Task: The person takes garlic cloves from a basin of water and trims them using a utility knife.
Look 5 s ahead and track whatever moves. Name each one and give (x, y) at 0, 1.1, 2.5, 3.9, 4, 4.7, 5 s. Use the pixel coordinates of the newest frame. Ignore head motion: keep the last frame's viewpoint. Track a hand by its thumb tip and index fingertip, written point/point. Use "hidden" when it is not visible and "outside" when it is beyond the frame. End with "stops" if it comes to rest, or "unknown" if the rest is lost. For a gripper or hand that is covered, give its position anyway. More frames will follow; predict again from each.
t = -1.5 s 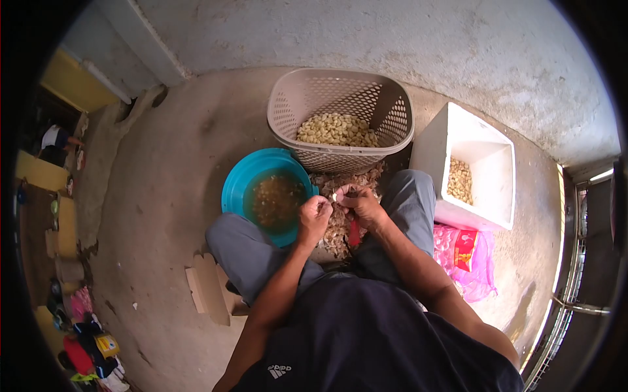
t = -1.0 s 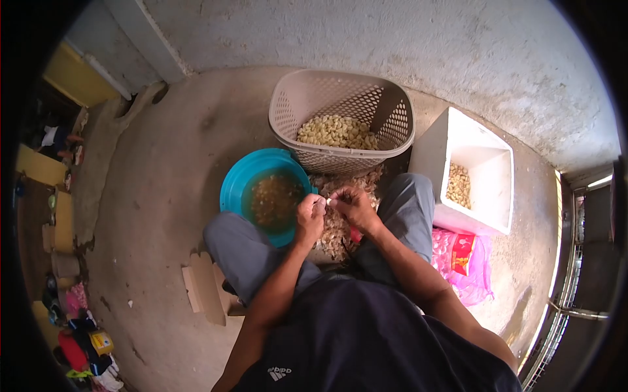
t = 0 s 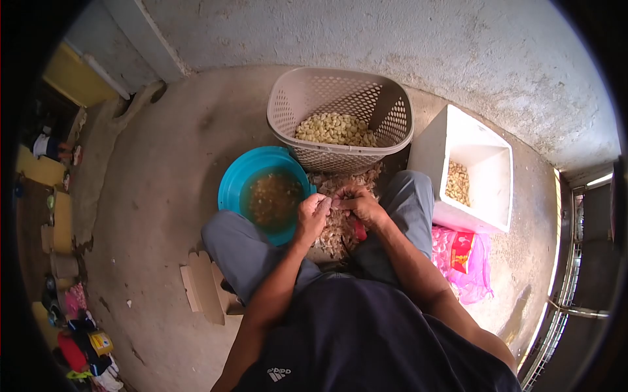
red utility knife: (359, 227) (355, 228) (356, 232) (359, 224) (362, 216) (356, 251) (362, 223)
garlic clove: (330, 203) (336, 199) (324, 195) (343, 202) (348, 191) hidden hidden
left hand: (329, 199)/(330, 203) (329, 199)/(329, 199) (324, 194)/(322, 194) (336, 212)/(337, 207) (340, 211)/(339, 205) (328, 189)/(338, 192) (339, 200)/(343, 200)
right hand: (335, 203)/(336, 201) (342, 194)/(340, 196) (336, 207)/(338, 208) (348, 199)/(342, 196) (353, 190)/(348, 184) (343, 244)/(344, 242) (342, 191)/(346, 190)

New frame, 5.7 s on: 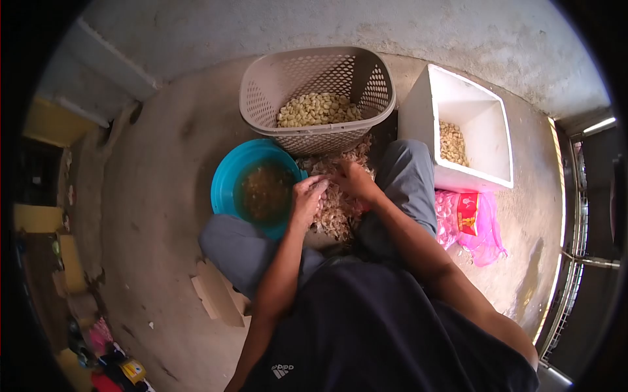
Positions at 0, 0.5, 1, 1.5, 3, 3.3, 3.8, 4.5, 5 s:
red utility knife: (361, 204) (358, 203) (354, 203) (351, 202) (344, 204) (341, 209) (337, 203) (349, 203) (348, 198)
left hand: (326, 183)/(328, 181) (304, 171)/(317, 176) (304, 172)/(318, 181) (319, 175)/(322, 179) (322, 184)/(325, 185) (318, 183)/(319, 186) (320, 182)/(323, 189) (317, 181)/(319, 184) (322, 181)/(324, 181)
right hand: (329, 175)/(334, 173) (316, 204)/(316, 194) (318, 196)/(320, 190) (327, 174)/(326, 173) (327, 175)/(328, 180) (324, 179)/(325, 180) (319, 179)/(319, 181) (330, 187)/(329, 187) (326, 184)/(328, 174)

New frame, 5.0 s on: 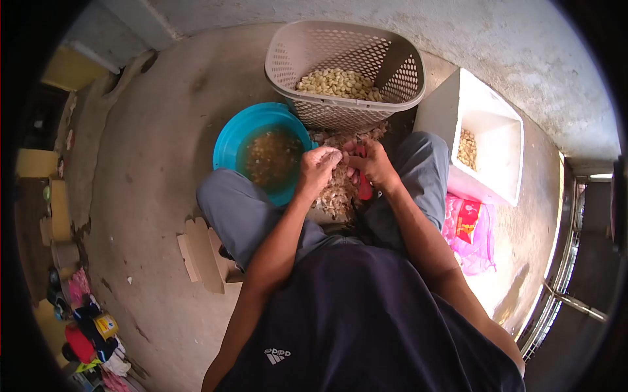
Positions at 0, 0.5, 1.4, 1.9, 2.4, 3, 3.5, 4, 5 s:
red utility knife: (363, 176) (354, 176) (362, 174) (361, 172) (361, 179) (362, 171) (363, 171) (361, 165) (355, 159)

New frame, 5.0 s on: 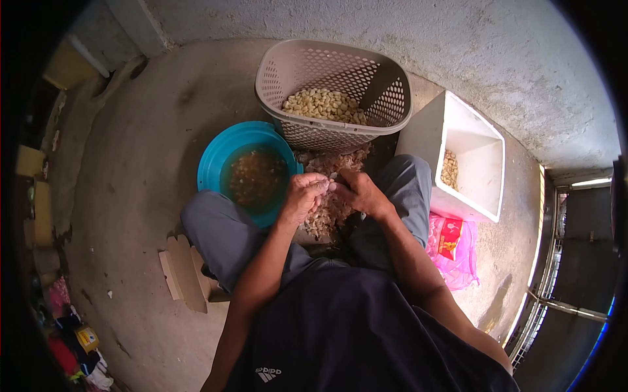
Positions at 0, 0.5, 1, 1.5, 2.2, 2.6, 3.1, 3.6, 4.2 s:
red utility knife: (342, 183) (337, 183) (340, 183) (340, 184) (336, 186) (339, 183) (336, 186) (337, 184) (354, 197)

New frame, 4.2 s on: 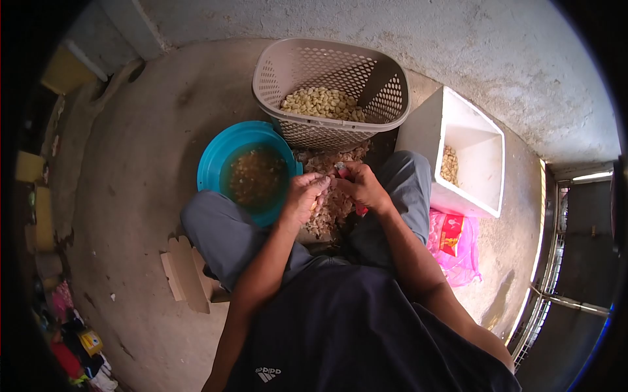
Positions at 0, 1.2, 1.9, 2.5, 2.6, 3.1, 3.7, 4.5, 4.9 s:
red utility knife: (353, 194) (354, 197) (348, 200) (343, 201) (343, 201) (342, 202) (360, 200) (366, 167) (344, 188)
left hand: (328, 178)/(330, 182) (323, 180)/(324, 183) (328, 180)/(328, 182) (316, 177)/(318, 180) (314, 176)/(316, 180) (312, 174)/(314, 178) (312, 173)/(313, 178) (325, 185)/(325, 180) (316, 180)/(312, 181)
right hand: (334, 184)/(334, 178) (336, 177)/(334, 175) (335, 176)/(333, 175) (325, 179)/(325, 179) (326, 175)/(325, 176) (323, 180)/(323, 178) (336, 176)/(338, 172) (348, 137)/(346, 119) (316, 161)/(320, 160)

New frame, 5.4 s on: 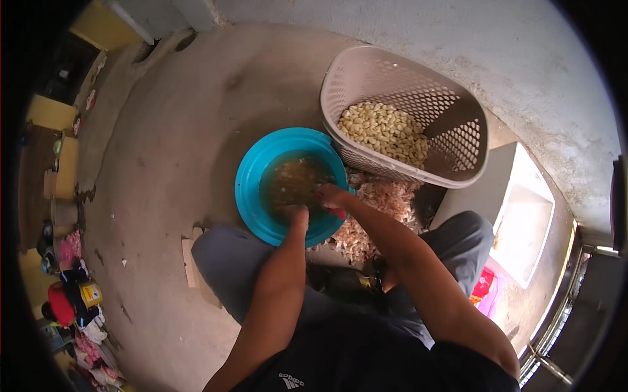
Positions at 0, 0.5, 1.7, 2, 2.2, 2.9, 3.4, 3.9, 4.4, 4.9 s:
red utility knife: (337, 212) hidden (387, 244) (387, 226) (406, 243) (406, 246) (403, 239) (415, 240) (409, 239) (415, 247)
garlic clove: hidden hidden hidden hidden (385, 222) (390, 230) (384, 220) (395, 221) (390, 228) (401, 228)
left hand: (301, 206)/(299, 208) (310, 202)/(305, 200) (366, 205)/(382, 216) (372, 210)/(377, 222) (382, 214)/(384, 223) (384, 224)/(382, 228) (376, 215)/(378, 216) (387, 224)/(385, 223) (386, 227)/(385, 228) (391, 229)/(388, 229)
right hand: (321, 203)/(320, 204) (316, 195)/(317, 193) (382, 255)/(383, 242) (375, 237)/(376, 231) (389, 233)/(390, 233) (398, 225)/(393, 221) (393, 218)/(388, 217) (400, 231)/(400, 219) (390, 237)/(391, 225) (401, 234)/(401, 223)

